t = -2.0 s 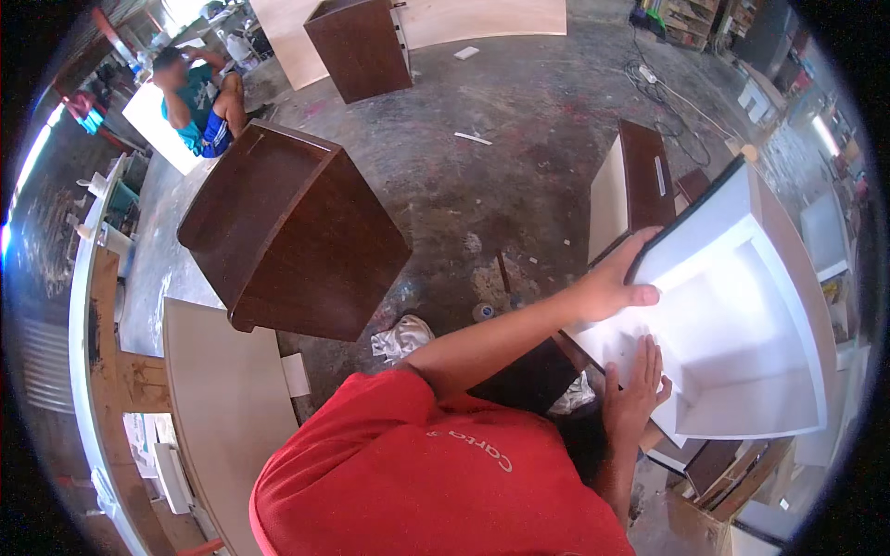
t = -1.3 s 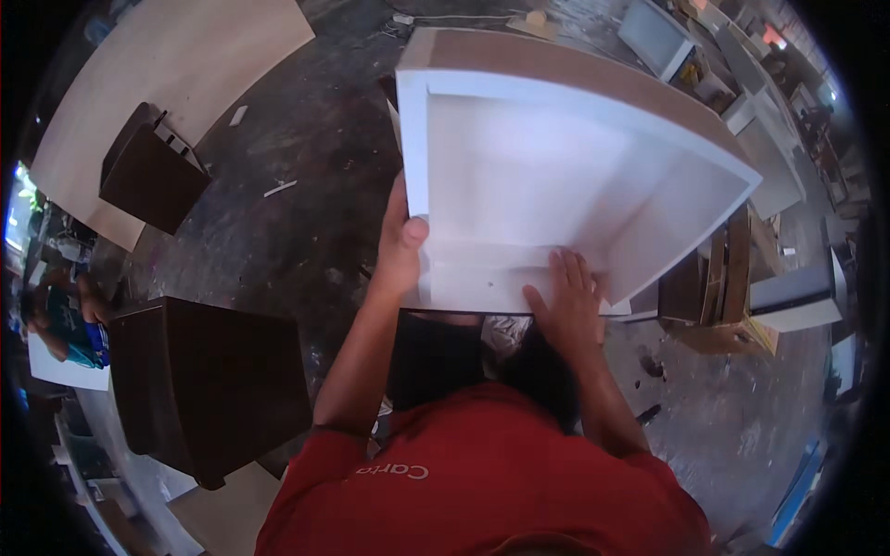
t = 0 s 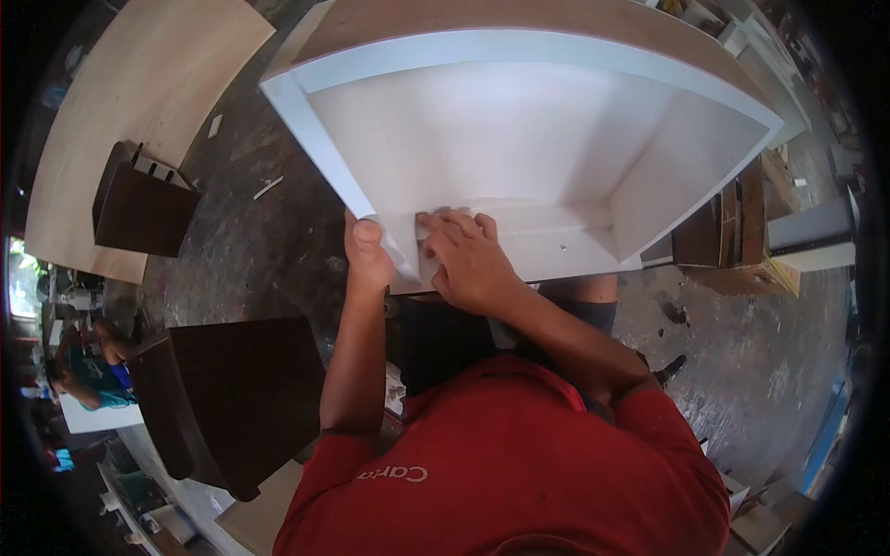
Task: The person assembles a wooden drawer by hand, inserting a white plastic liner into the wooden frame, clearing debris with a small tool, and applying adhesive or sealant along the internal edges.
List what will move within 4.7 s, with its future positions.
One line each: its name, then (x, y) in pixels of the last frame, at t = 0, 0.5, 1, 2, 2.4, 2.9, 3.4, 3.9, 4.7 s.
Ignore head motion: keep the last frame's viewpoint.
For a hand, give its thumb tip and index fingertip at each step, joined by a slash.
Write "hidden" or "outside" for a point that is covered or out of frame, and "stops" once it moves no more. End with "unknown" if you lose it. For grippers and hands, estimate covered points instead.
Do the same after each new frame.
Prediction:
white-lined wooden drawer: (515, 153) (513, 150) (507, 154) (494, 153) (472, 142) (347, 132) (221, 208) (213, 238) (205, 245)
small crumpled white rag: (517, 295) (517, 295) (517, 295) (517, 295) (517, 295) (517, 295) (517, 295) (513, 286) (480, 326)
left hand: (355, 229)/(387, 178) (349, 224)/(367, 177) (337, 230)/(365, 188) (343, 228)/(364, 183) (370, 225)/(341, 186) (236, 273)/(235, 241) (208, 346)/(202, 312) (197, 363)/(193, 335) (198, 367)/(196, 338)
right hand: (446, 266)/(434, 243) (476, 264)/(472, 246) (572, 256)/(580, 238) (474, 281)/(482, 230) (496, 265)/(502, 222) (634, 277)/(640, 263) (511, 284)/(509, 277) (483, 326)/(485, 319) (479, 319)/(481, 317)

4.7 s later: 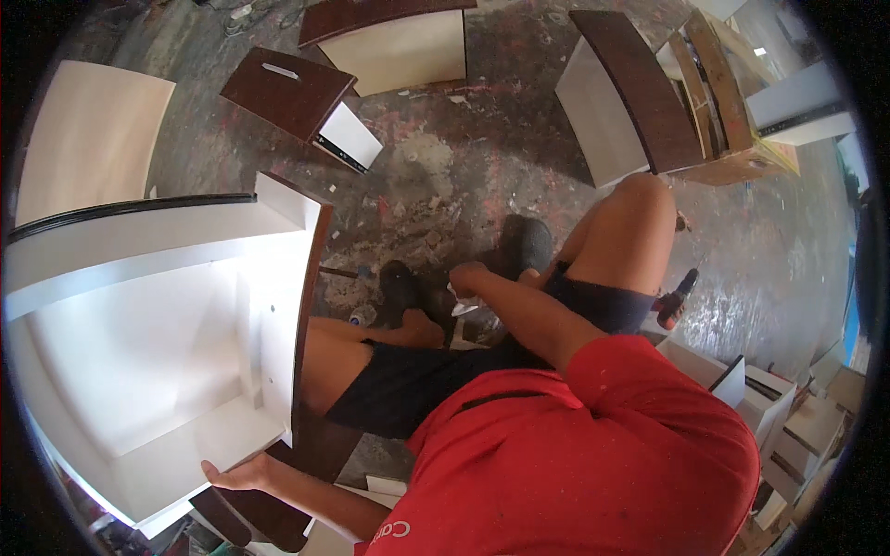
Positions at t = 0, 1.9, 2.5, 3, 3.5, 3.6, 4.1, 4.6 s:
white-lined wooden drawer: (160, 347) (349, 62) (506, 116) (389, 127) (434, 120) (435, 116) (447, 131) (457, 120)
small crumpled white rag: (463, 302) hidden hidden hidden (485, 298) (485, 298) (485, 298) hidden
left hand: (203, 462)/(193, 432) (260, 222)/(250, 218) (537, 253)/(542, 190) (489, 284)/(473, 214) (481, 278)/(447, 220) (492, 276)/(462, 218) (473, 291)/(450, 240) (550, 269)/(524, 213)
right hand: (461, 294)/(463, 290) (613, 286)/(608, 285) (572, 301)/(574, 300) (561, 295)/(560, 297) (578, 275)/(581, 275) (597, 256)/(597, 256) (669, 232)/(657, 177) (599, 175)/(597, 155)

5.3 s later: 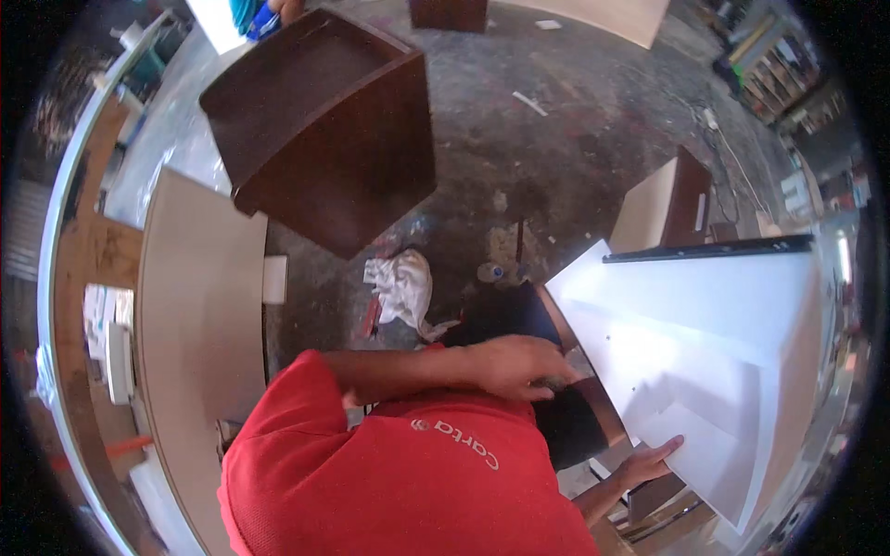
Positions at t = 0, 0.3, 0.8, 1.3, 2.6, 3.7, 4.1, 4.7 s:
white-lined wooden drawer: (695, 361) (725, 355) (742, 347) (715, 331) (713, 360) (670, 235) (661, 205) (664, 212)
left hand: (538, 399)/(570, 376) (479, 388)/(484, 330) (468, 377)/(466, 312) (463, 372)/(460, 317) (745, 464)/(810, 447) (492, 403)/(493, 397) (485, 384)/(484, 378) (485, 389)/(484, 382)
right hand: (683, 438)/(687, 432) (698, 425)/(694, 426) (704, 422)/(708, 428) (692, 405)/(700, 409) (659, 444)/(679, 453) (498, 524)/(500, 525) (494, 517)/(497, 517) (488, 519)/(493, 525)

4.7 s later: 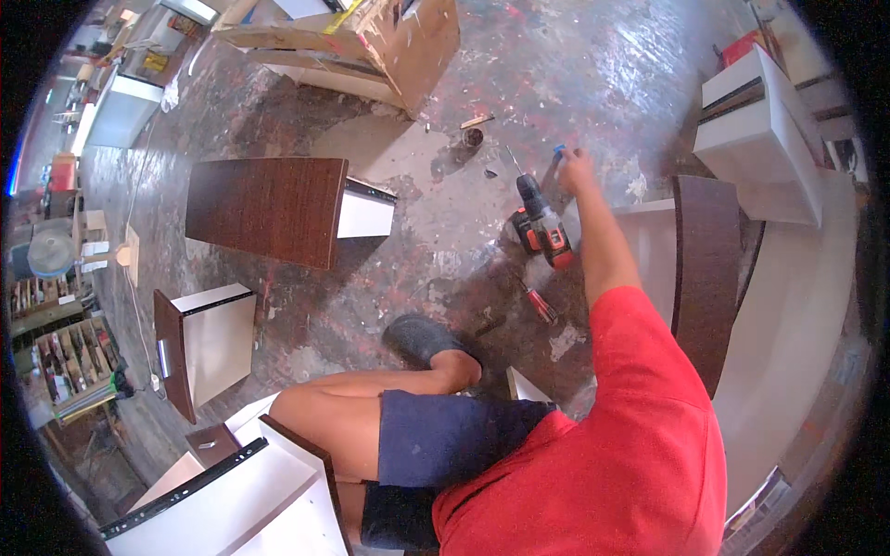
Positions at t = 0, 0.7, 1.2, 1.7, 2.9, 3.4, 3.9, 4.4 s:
white-lined wooden drawer: (250, 500) (253, 498) (252, 494) hidden (249, 539) (250, 512) (259, 537) (251, 529)
small blue scraper tool: (559, 152) hidden hidden hidden outside outside outside (308, 541)
right hand: (566, 167)/(565, 150) (569, 181)/(572, 168) (562, 178)/(563, 166) (580, 148)/(567, 145) (373, 545)/(363, 536) (364, 501)/(357, 488) (363, 489)/(357, 472) (322, 510)/(317, 504)

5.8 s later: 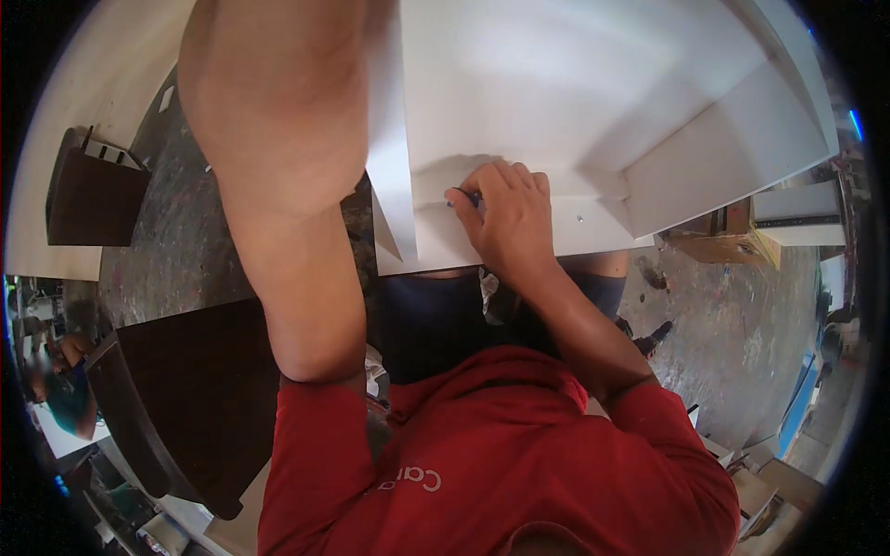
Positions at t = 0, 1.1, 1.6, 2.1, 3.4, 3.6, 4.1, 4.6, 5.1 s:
white-lined wooden drawer: (570, 118) (570, 120) (568, 116) (554, 118) (528, 117) (531, 117) (530, 119) (528, 120) (534, 127)
small blue scraper tool: (469, 199) (509, 194) (519, 193) (544, 191) (583, 191) (569, 200) (561, 196) stops
right hand: (464, 186)/(483, 187) (491, 189)/(508, 190) (503, 188)/(519, 192) (526, 187)/(542, 191) (565, 183)/(580, 187) (560, 185)/(576, 191) (554, 186)/(571, 189) (551, 182)/(566, 186) (556, 178)/(572, 183)

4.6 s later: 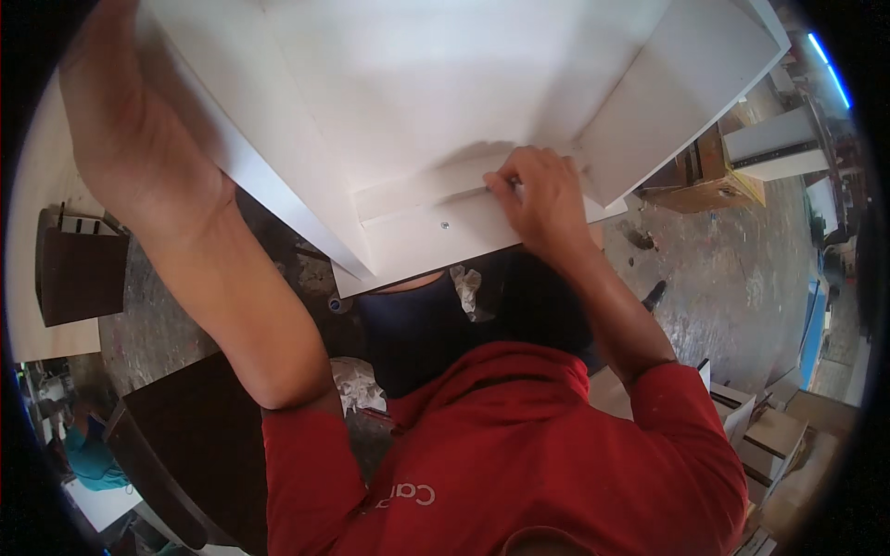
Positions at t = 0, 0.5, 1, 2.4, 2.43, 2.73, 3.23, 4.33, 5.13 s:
white-lined wooden drawer: (466, 111) (468, 119) (475, 114) (483, 134) (485, 137) (478, 131) (480, 110) (472, 112) (487, 120)
small blue scraper tool: (512, 182) (514, 179) (477, 182) (388, 208) (388, 203) (380, 200) (381, 212) (391, 196) (382, 212)
right hand: (501, 170)/(517, 171) (505, 165)/(523, 166) (461, 179)/(479, 177) (374, 205)/(391, 193) (373, 204)/(390, 192) (369, 201)/(387, 193) (372, 208)/(388, 196) (380, 198)/(399, 193) (379, 208)/(387, 202)

